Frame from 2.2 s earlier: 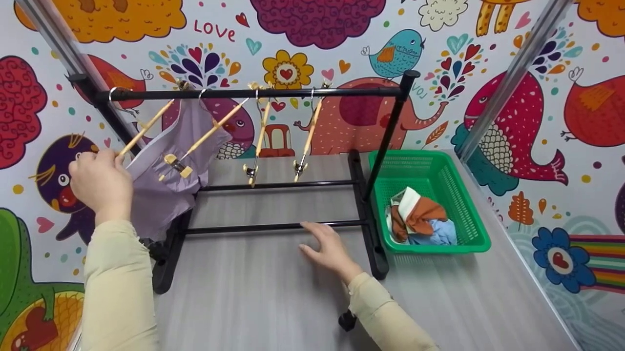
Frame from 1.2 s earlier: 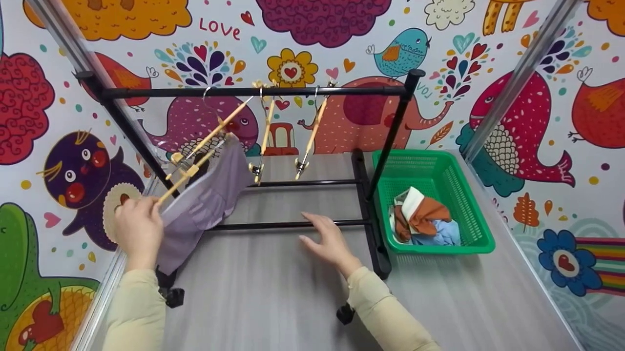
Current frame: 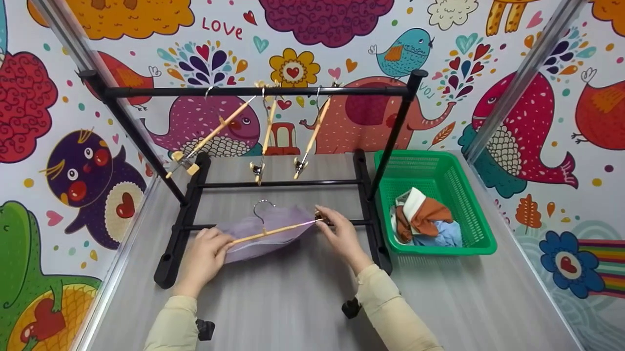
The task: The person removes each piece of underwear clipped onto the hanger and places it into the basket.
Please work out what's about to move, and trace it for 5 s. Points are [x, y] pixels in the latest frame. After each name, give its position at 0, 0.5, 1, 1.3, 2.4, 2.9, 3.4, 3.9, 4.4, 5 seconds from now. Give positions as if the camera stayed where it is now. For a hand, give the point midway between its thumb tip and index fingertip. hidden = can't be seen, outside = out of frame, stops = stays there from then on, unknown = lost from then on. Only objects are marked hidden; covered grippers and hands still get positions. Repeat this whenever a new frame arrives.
wooden clip hanger: [265, 234] [279, 232] [292, 227] [303, 223] [311, 227] [313, 226] [314, 225] [315, 224] stops
lilac underwear: [269, 237] [282, 241] [293, 242] [305, 240] [313, 242] stops
left hand: [234, 247] [248, 243] [262, 236] [272, 231] [280, 234] [282, 233] [284, 233] stops
right hand: [316, 219] [331, 221] [347, 217] [358, 214] [364, 220] [365, 219] [365, 216] [368, 214] [363, 212] [334, 228]

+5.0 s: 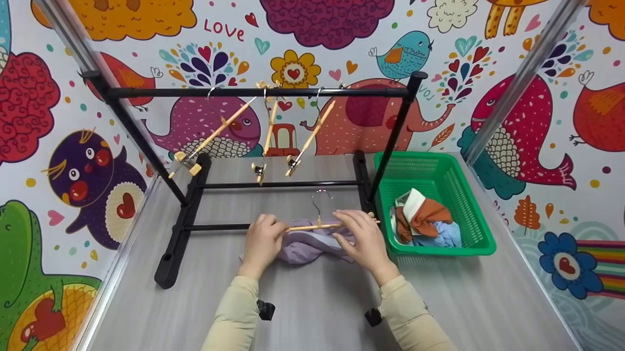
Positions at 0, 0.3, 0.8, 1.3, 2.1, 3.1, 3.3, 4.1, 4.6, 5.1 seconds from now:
wooden clip hanger: [319, 226] [321, 228] [325, 231] [328, 230] [332, 230] [333, 225] [334, 226] [333, 227] [328, 232] [326, 232]

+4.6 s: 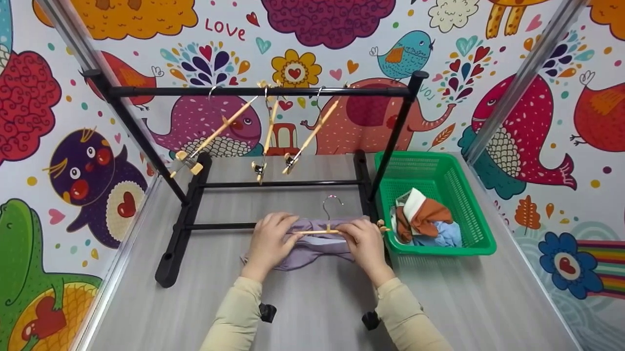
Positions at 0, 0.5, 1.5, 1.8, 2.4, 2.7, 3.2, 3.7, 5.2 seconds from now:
wooden clip hanger: [328, 231] [326, 231] [322, 232] [316, 233] [303, 230] [299, 231] [295, 232] [291, 233] [269, 236]
lilac underwear: [314, 246] [314, 246] [314, 246] [314, 246] [314, 246] [314, 246] [314, 246] [314, 246] [336, 235]
left hand: [299, 231] [300, 237] [294, 239] [291, 241] [277, 244] [273, 245] [269, 247] [266, 249] [244, 255]
right hand: [338, 235] [336, 235] [330, 235] [328, 237] [330, 244] [330, 244] [332, 249] [334, 253] [363, 218]

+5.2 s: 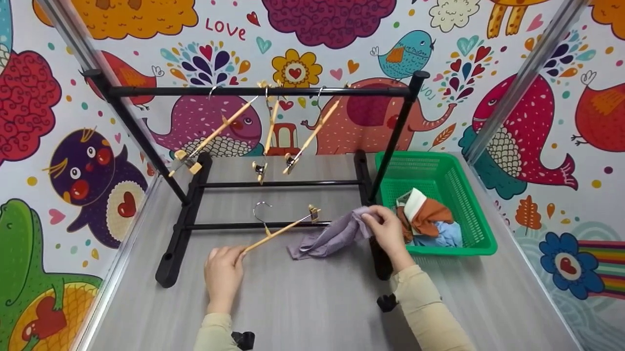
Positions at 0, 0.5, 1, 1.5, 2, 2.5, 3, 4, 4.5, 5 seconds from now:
wooden clip hanger: [270, 236] [251, 235] [232, 234] [207, 227] [192, 222] [177, 213] [167, 198] [156, 149] [160, 134] [170, 126]
lilac underwear: [337, 235] [371, 221] [402, 212] [434, 198] [451, 200] [437, 214] [425, 223] stops
left hand: [245, 255] [226, 255] [206, 255] [179, 248] [163, 245] [146, 237] [137, 221] [119, 171] [124, 154] [137, 146]
right hand: [364, 218] [399, 200] [441, 185] [478, 170] [497, 172] [468, 195] [445, 219] [434, 233] [433, 233] [424, 227]

